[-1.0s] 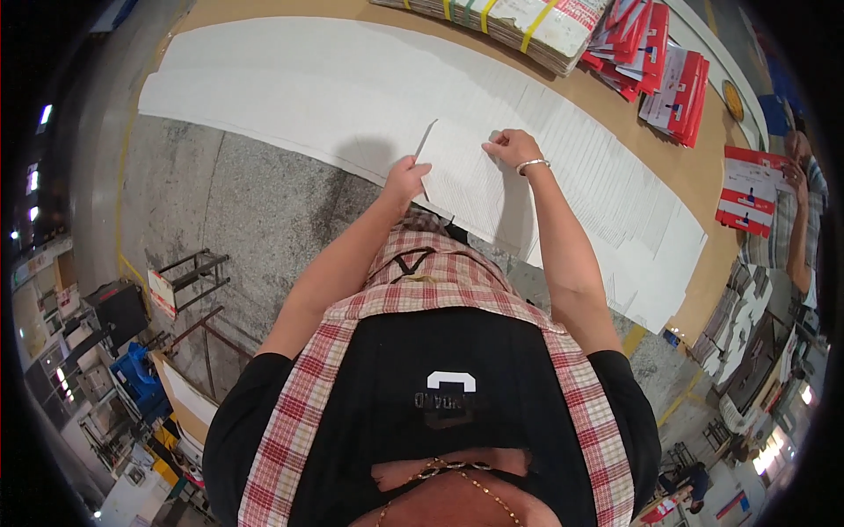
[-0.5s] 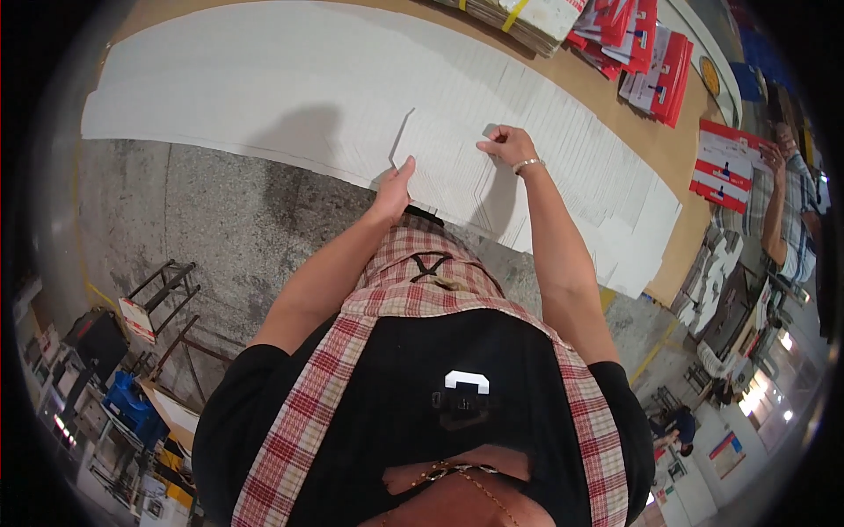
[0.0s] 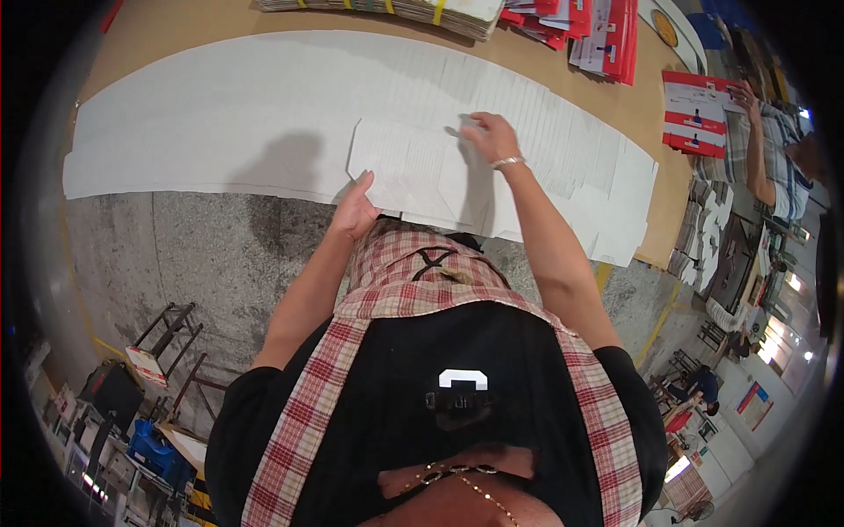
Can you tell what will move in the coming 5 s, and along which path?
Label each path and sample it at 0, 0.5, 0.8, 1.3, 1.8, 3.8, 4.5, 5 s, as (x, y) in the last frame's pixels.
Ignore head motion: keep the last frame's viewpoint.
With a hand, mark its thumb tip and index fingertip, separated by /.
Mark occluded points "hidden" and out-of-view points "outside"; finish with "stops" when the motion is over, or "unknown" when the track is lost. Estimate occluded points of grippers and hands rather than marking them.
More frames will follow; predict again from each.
white cardboard box blank with red printed side: (400, 167) (400, 167) (415, 160) (453, 152) (572, 158) (436, 138) (418, 142) (423, 144)
left hand: (369, 172)/(383, 166) (411, 203)/(415, 186) (430, 190)/(423, 179) (455, 210)/(453, 185) (525, 207)/(540, 176) (407, 158)/(399, 157) (412, 155)/(407, 151) (431, 169)/(418, 157)
right hand: (465, 130)/(473, 117) (566, 218)/(582, 193) (560, 218)/(575, 188) (559, 217)/(575, 187) (564, 219)/(579, 190) (565, 217)/(580, 187) (567, 220)/(582, 190) (580, 221)/(593, 193)

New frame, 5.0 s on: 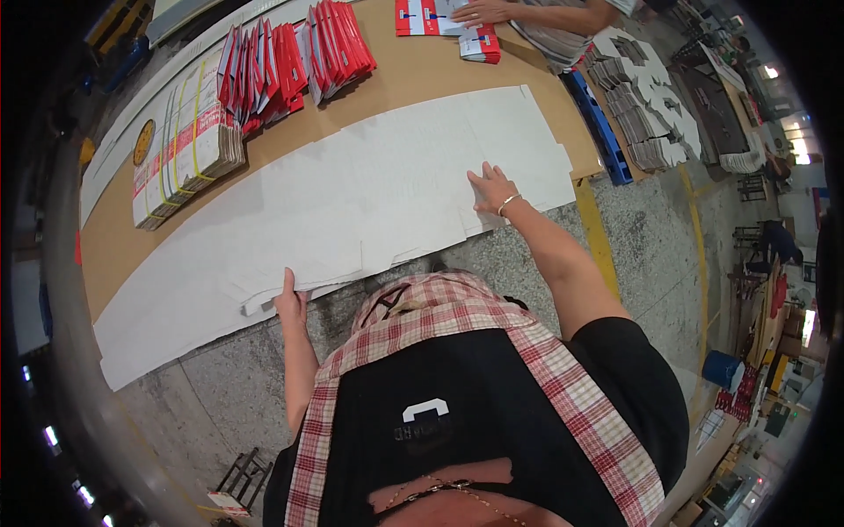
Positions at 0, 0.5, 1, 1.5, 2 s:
white cardboard box blank with red printed side: (277, 257) (240, 220) (307, 184) (239, 230) (275, 254)
left hand: (291, 272)/(286, 267) (301, 254)/(291, 238) (306, 250)/(286, 223) (287, 262)/(265, 249) (285, 266)/(280, 264)

